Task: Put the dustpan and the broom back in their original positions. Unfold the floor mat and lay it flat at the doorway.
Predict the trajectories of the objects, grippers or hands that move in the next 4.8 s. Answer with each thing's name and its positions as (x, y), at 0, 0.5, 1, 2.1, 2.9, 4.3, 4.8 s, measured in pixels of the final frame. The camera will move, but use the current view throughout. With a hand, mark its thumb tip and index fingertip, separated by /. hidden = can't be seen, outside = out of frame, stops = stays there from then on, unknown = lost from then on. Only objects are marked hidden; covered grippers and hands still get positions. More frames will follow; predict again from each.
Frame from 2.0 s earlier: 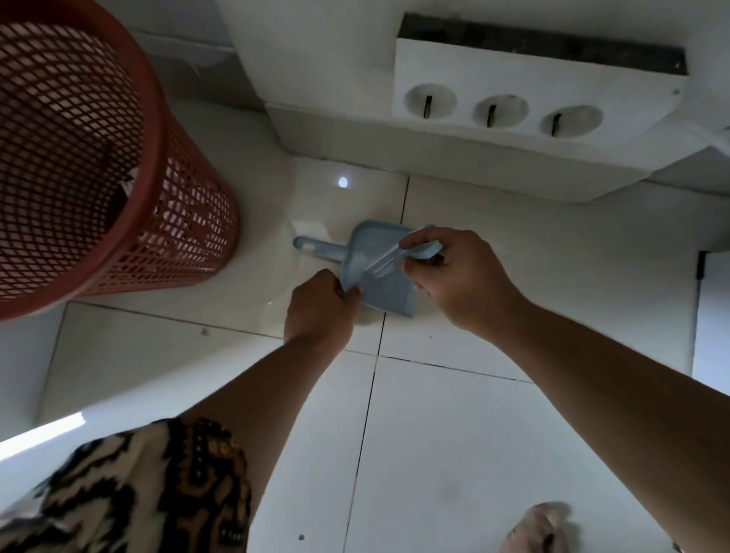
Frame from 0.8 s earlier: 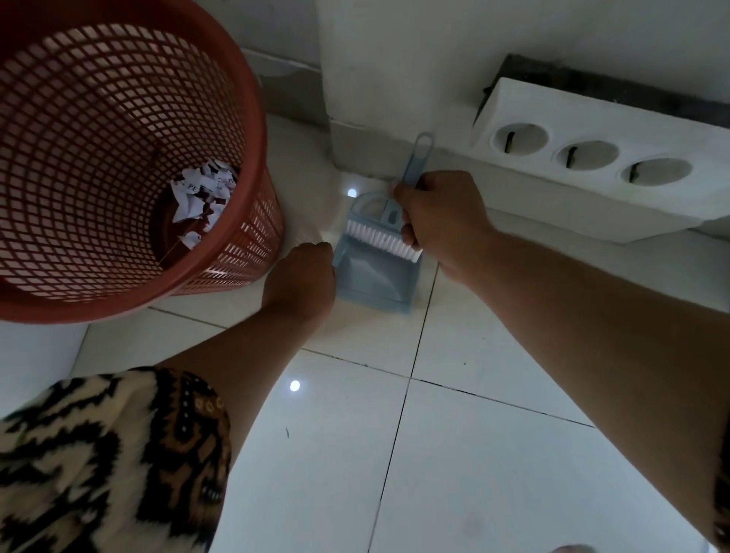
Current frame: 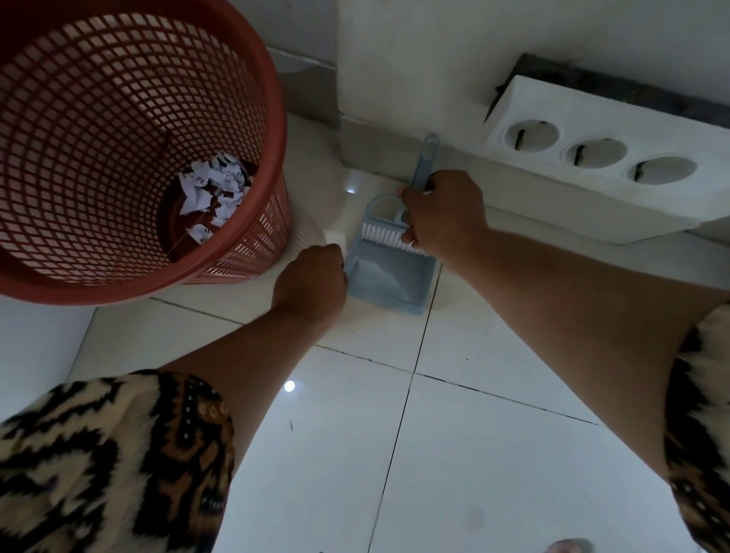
small blue dustpan: (392, 265) (410, 254) (410, 254) hidden hidden hidden hidden
small blue hand broom with white bristles: (405, 212) (421, 200) (421, 200) hidden hidden hidden hidden
left hand: (337, 266)/(335, 267) (347, 311)/(343, 255) unknown
right hand: (398, 187)/(407, 208) (423, 237)/(419, 219) unknown

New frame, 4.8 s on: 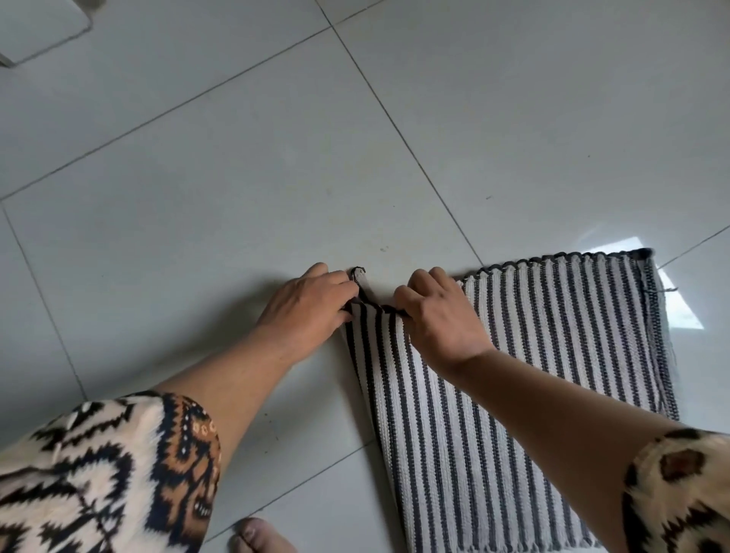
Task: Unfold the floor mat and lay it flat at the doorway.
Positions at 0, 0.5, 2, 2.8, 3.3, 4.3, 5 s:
black and white striped floor mat: (519, 405) (538, 388) (537, 343) (540, 344) (553, 335) (516, 301) (501, 282)
left hand: (353, 313)/(351, 302) (379, 261)/(359, 251) (403, 271)/(395, 265) (423, 308)/(404, 311) (433, 322)/(422, 313) (407, 392)/(401, 334) (451, 349)/(415, 289)
right hand: (418, 315)/(406, 311) (478, 245)/(474, 242) (463, 301)/(458, 269) (480, 243)/(471, 227) (494, 247)/(488, 248) (450, 369)/(456, 316) (573, 402)/(620, 352)

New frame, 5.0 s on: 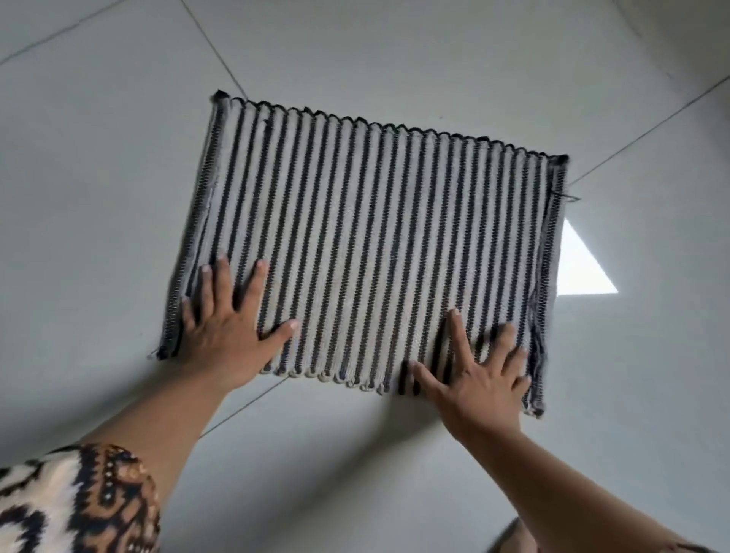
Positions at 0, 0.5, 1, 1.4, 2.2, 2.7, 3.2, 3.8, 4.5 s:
black and white striped floor mat: (371, 251) (308, 212) (224, 118) (159, 14) outside outside outside outside outside
left hand: (295, 319)/(256, 259) (293, 318)/(232, 262) (216, 238)/(145, 164) (164, 127)/(95, 58) outside outside (124, 28)/outside outside outside
right hand: (414, 361)/(460, 310) (374, 284)/(390, 208) (292, 194)/(285, 113) (241, 81)/(227, 7) outside outside outside outside outside

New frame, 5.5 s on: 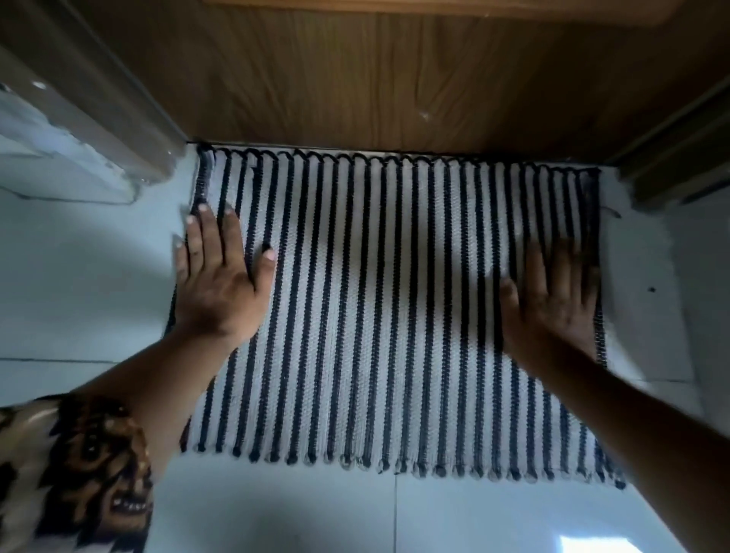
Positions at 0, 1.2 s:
left hand: (267, 248)/(226, 211) (281, 415)/(239, 340)
right hand: (511, 281)/(542, 238) (541, 409)/(558, 358)

